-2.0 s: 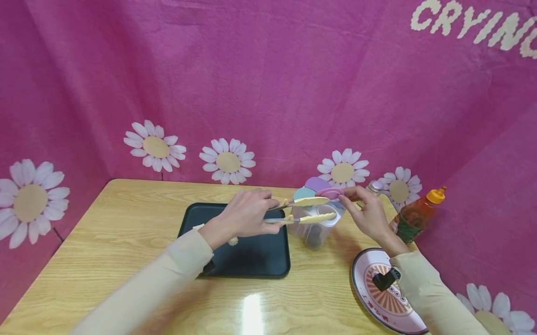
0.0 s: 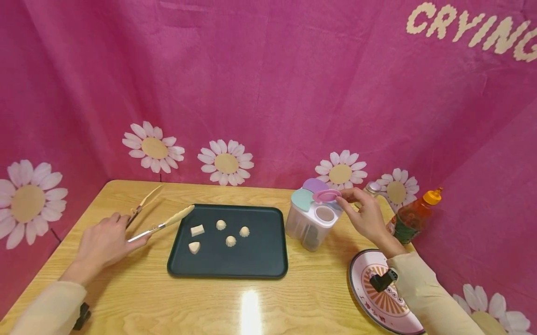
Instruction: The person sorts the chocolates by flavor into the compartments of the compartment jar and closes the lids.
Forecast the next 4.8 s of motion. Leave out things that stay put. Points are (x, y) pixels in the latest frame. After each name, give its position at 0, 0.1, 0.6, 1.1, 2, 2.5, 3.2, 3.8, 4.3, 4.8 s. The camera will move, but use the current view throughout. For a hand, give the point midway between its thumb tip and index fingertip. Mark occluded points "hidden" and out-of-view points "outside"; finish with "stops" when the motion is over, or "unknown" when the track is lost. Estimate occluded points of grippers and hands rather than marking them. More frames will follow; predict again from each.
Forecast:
metal tongs with yellow tips: (146, 221) (144, 222) (137, 228) (137, 233) stops
left hand: (147, 228) (144, 230) (136, 240) (137, 243) (196, 205) (263, 204) (313, 195) (320, 197) (320, 209) (320, 216)

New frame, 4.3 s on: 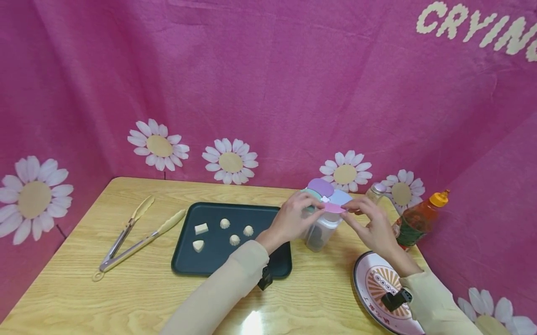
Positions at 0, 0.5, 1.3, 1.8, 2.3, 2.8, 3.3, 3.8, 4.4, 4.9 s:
left hand: (325, 209) (325, 216) (326, 217) (325, 218) (333, 221) (331, 218) (321, 213) (314, 207) (315, 210) (326, 218)
right hand: (343, 210) (338, 217) (336, 219) (337, 218) (339, 201) (339, 199) (346, 209) (346, 219) (340, 221) (338, 218)

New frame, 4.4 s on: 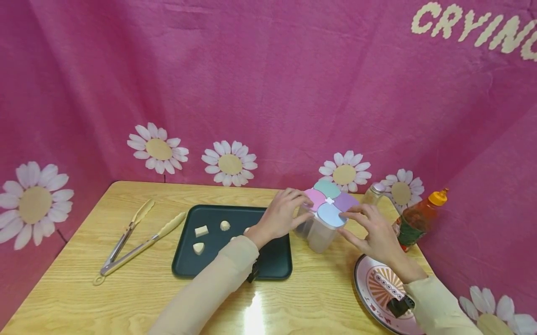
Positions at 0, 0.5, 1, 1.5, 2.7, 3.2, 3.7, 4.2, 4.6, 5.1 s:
left hand: (314, 210) (325, 218) (326, 218) (327, 217) (328, 213) (327, 204) (328, 197) (311, 197) (263, 205) (203, 216)
right hand: (340, 221) (337, 218) (336, 218) (336, 218) (340, 214) (348, 207) (347, 198) stops

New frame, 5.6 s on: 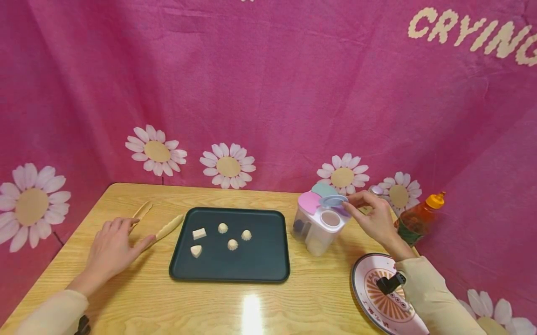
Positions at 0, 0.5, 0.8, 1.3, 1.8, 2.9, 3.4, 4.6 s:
metal tongs with yellow tips: (143, 233) (143, 233) (138, 238) (139, 237) (138, 229) (150, 266) (154, 268) (199, 243)
heart-shaped white chocolate: (196, 251) (196, 251) (196, 251) (196, 251) (196, 251) (196, 251) (196, 251) (243, 230)
left hand: (155, 226) (140, 238) (140, 244) (141, 244) (138, 235) (148, 270) (154, 272) (199, 245)

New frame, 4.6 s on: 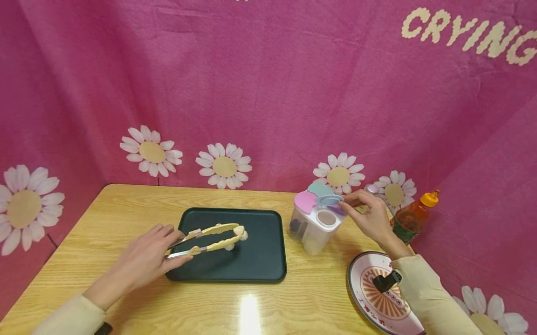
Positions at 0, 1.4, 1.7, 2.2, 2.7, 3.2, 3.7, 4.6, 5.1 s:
metal tongs with yellow tips: (194, 243) (287, 217) (287, 218) (268, 219) (218, 217) (175, 228) (158, 242) (157, 246) (173, 230)
heart-shaped white chocolate: (239, 230) (328, 213) (322, 225) (310, 246) stops
rectangular white chocolate: (195, 233) (195, 233) (195, 233) (195, 233) (195, 233) (195, 233) (195, 233) (195, 232) (213, 216)
left hand: (195, 246) (282, 219) (284, 218) (266, 221) (219, 220) (178, 232) (161, 245) (158, 249) (174, 233)

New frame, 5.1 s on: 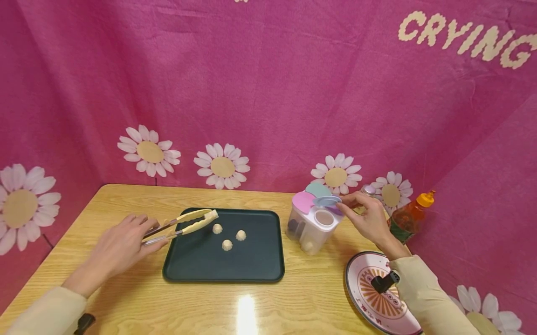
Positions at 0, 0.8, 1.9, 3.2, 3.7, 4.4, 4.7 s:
metal tongs with yellow tips: (171, 230) (231, 224) (285, 217) (245, 222) (205, 232) (188, 252) (187, 253)
rectangular white chocolate: (211, 216) (273, 216) (327, 213) (313, 240) stops
left hand: (172, 233) (230, 227) (281, 219) (243, 224) (206, 235) (190, 253) (190, 255)

